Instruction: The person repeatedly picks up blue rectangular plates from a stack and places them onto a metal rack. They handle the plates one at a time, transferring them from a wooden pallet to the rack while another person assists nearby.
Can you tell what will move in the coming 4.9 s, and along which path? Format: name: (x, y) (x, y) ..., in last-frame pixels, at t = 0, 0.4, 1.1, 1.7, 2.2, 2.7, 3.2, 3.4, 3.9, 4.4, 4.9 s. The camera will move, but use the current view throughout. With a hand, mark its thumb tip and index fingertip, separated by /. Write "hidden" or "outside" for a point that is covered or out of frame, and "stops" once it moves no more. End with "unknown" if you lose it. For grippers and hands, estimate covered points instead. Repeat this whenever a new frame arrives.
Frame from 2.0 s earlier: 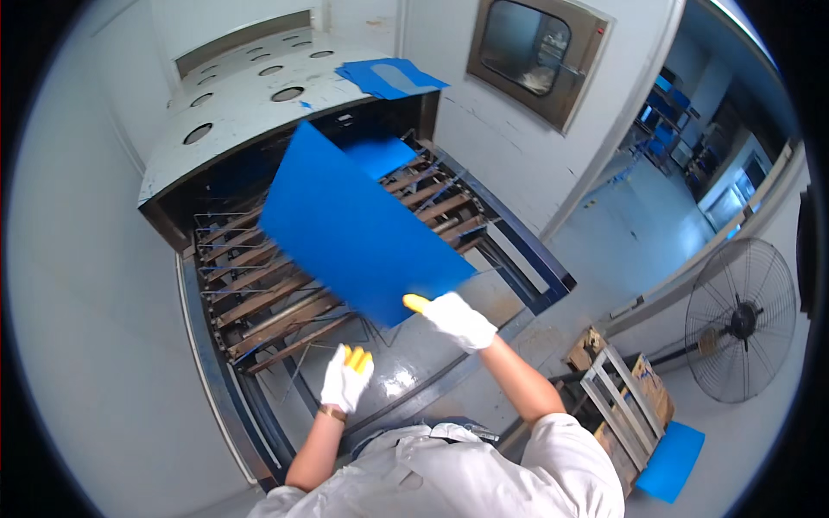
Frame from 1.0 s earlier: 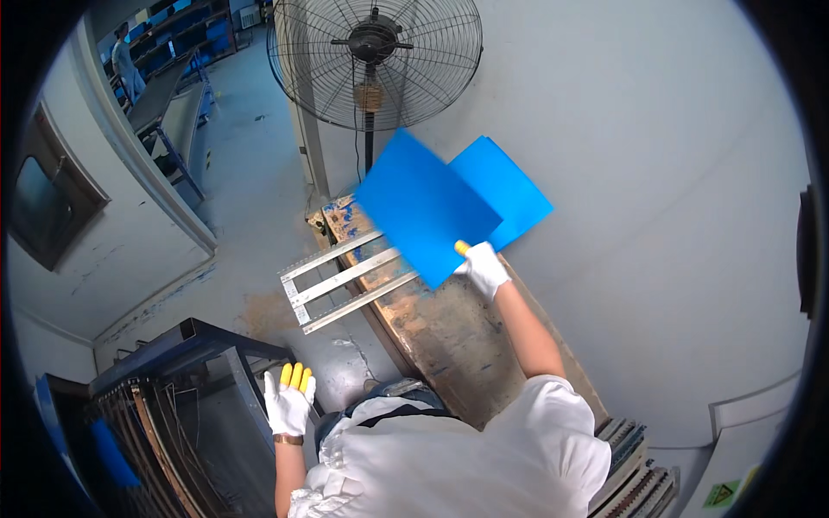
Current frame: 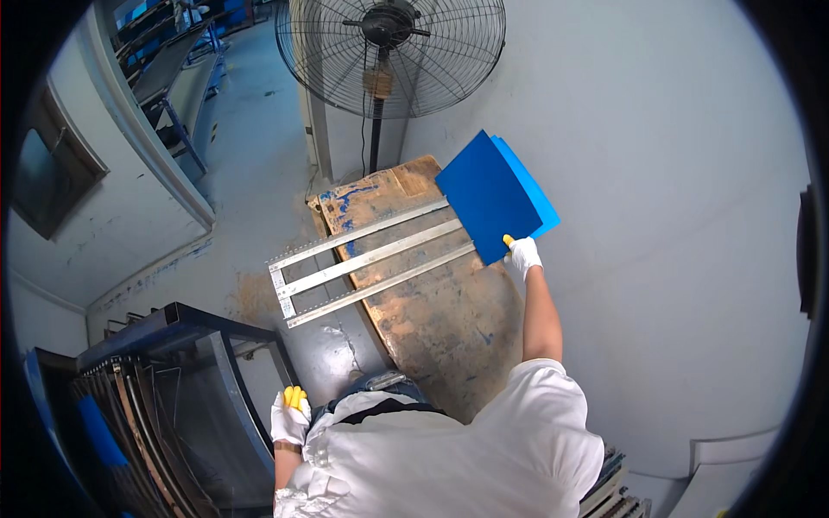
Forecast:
blue rectangular plate: (101, 431) (101, 431) (101, 431) (104, 427) (145, 445) (268, 330) (468, 184) (476, 191) (482, 193) (488, 200) (488, 200)
left hand: (278, 393)/(289, 390) (281, 404)/(290, 401) (261, 476)/(263, 471) (262, 510)/(261, 505) (194, 474)/(189, 463) (216, 368)/(231, 353) (282, 376)/(293, 372) (284, 389)/(294, 384) (294, 396)/(303, 393) (287, 417)/(294, 412) (273, 481)/(272, 472)
right hand: (505, 237)/(508, 246) (455, 285)/(459, 295) (210, 422)/(214, 425) (110, 430)/(113, 432) (156, 415)/(142, 413) (340, 325)/(336, 312) (496, 214)/(499, 206) (504, 214)/(504, 206) (501, 234)/(505, 240) (468, 272)/(469, 277) (265, 432)/(267, 432)

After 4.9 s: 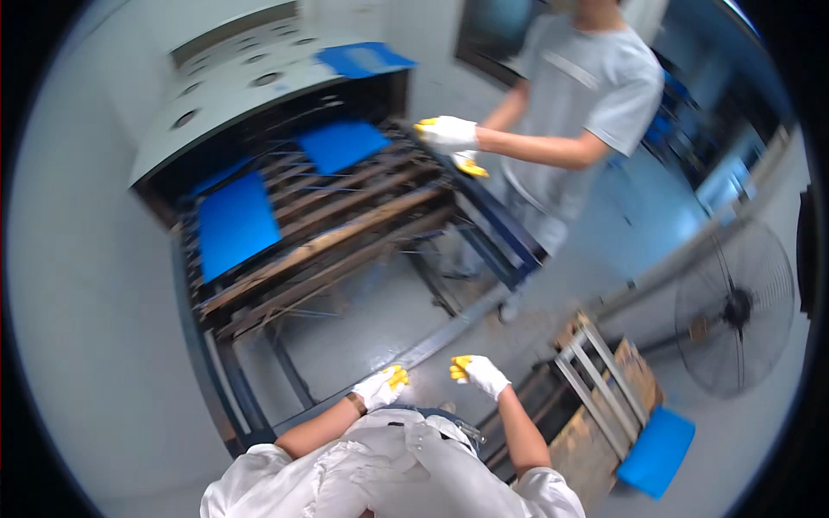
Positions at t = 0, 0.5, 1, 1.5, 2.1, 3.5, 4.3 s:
blue rectangular plate: (236, 223) (236, 223) (309, 233) (526, 352) (671, 433) (665, 441) (665, 441)
left hand: (390, 370)/(398, 367) (328, 373)/(334, 370) (304, 322)/(315, 320) (486, 299)/(503, 303) (529, 379)/(530, 391) (478, 385)/(484, 388) (370, 379)/(378, 378)
right hand: (459, 362)/(453, 362) (246, 275)/(242, 280) (362, 288)/(357, 273) (569, 402)/(569, 385) (648, 459)/(645, 460) (591, 458)/(586, 459) (412, 372)/(409, 374)

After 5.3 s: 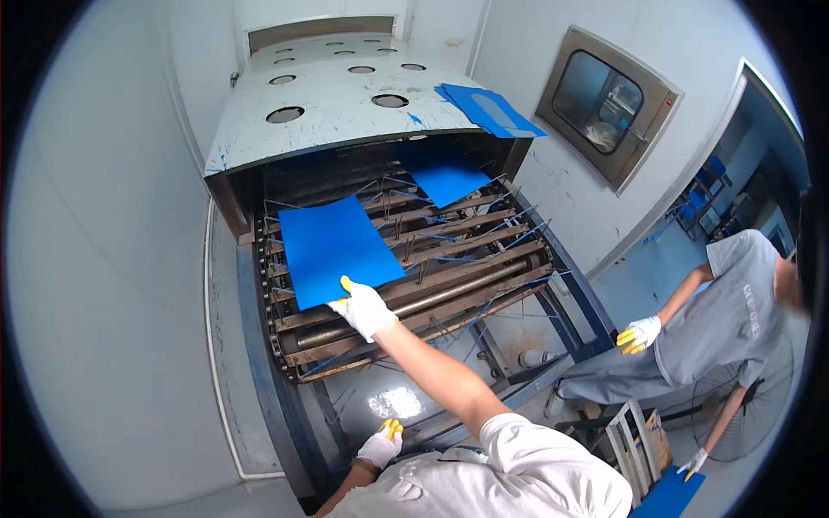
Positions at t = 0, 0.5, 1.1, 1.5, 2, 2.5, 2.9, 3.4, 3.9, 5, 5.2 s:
blue rectangular plate: (337, 249) (486, 368) (629, 427) (676, 484) (669, 493) (672, 498) (670, 499) (670, 499) (670, 499) hidden hidden
left hand: (396, 434)/(399, 429) (426, 373)/(432, 360) (590, 394)/(596, 397) (581, 444)/(580, 451) (567, 440)/(568, 447) (555, 445)/(557, 452) (548, 445)/(550, 447) (497, 440)/(503, 444) (476, 449)/(482, 442) (478, 441)/(483, 434) (470, 435)/(475, 431)
right hand: (348, 279)/(336, 281) (550, 385)/(546, 368) (624, 463)/(622, 452) (642, 512)/(642, 511) (642, 513)/(640, 516) outside (604, 487)/(596, 490) (536, 499)/(539, 494) (505, 461)/(503, 462) (517, 467)/(516, 467) (509, 470)/(507, 473)

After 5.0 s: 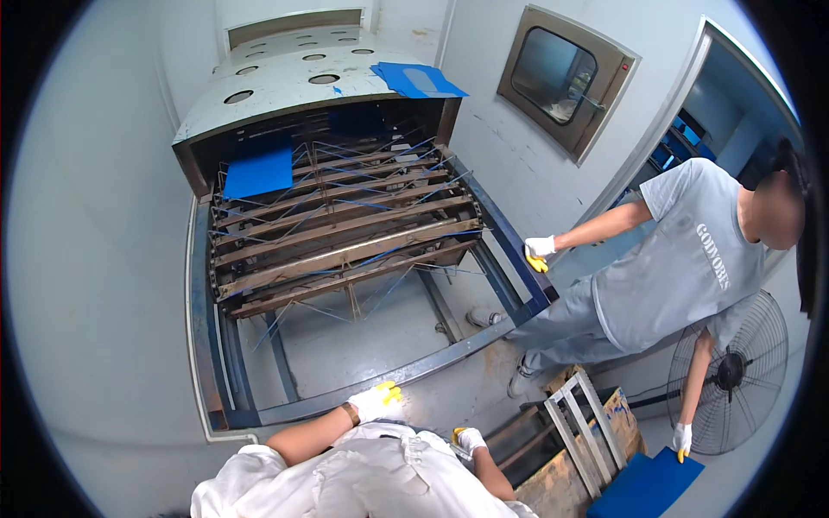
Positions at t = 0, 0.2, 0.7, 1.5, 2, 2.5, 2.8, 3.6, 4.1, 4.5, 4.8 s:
blue rectangular plate: (258, 170) (258, 170) (258, 170) (258, 170) (258, 170) (249, 178) (314, 190) (549, 396) (642, 478) (637, 480) (634, 487)
left hand: (387, 390)/(394, 384) (379, 382)/(386, 380) (372, 382)/(380, 381) (302, 365)/(304, 374) (305, 368)/(310, 367) (298, 359)/(302, 354) (300, 344)/(302, 348) (490, 367)/(502, 375) (449, 410)/(454, 416) (426, 409)/(431, 415) (432, 416)/(437, 422)
right hand: (455, 438)/(455, 438) (448, 440)/(445, 443) (436, 443)/(432, 447) (384, 380)/(394, 378) (287, 255)/(280, 256) (251, 198)/(255, 194) (353, 255)/(360, 249) (547, 448)/(546, 447) (619, 501)/(616, 501) (611, 505)/(610, 506) (596, 509)/(589, 513)

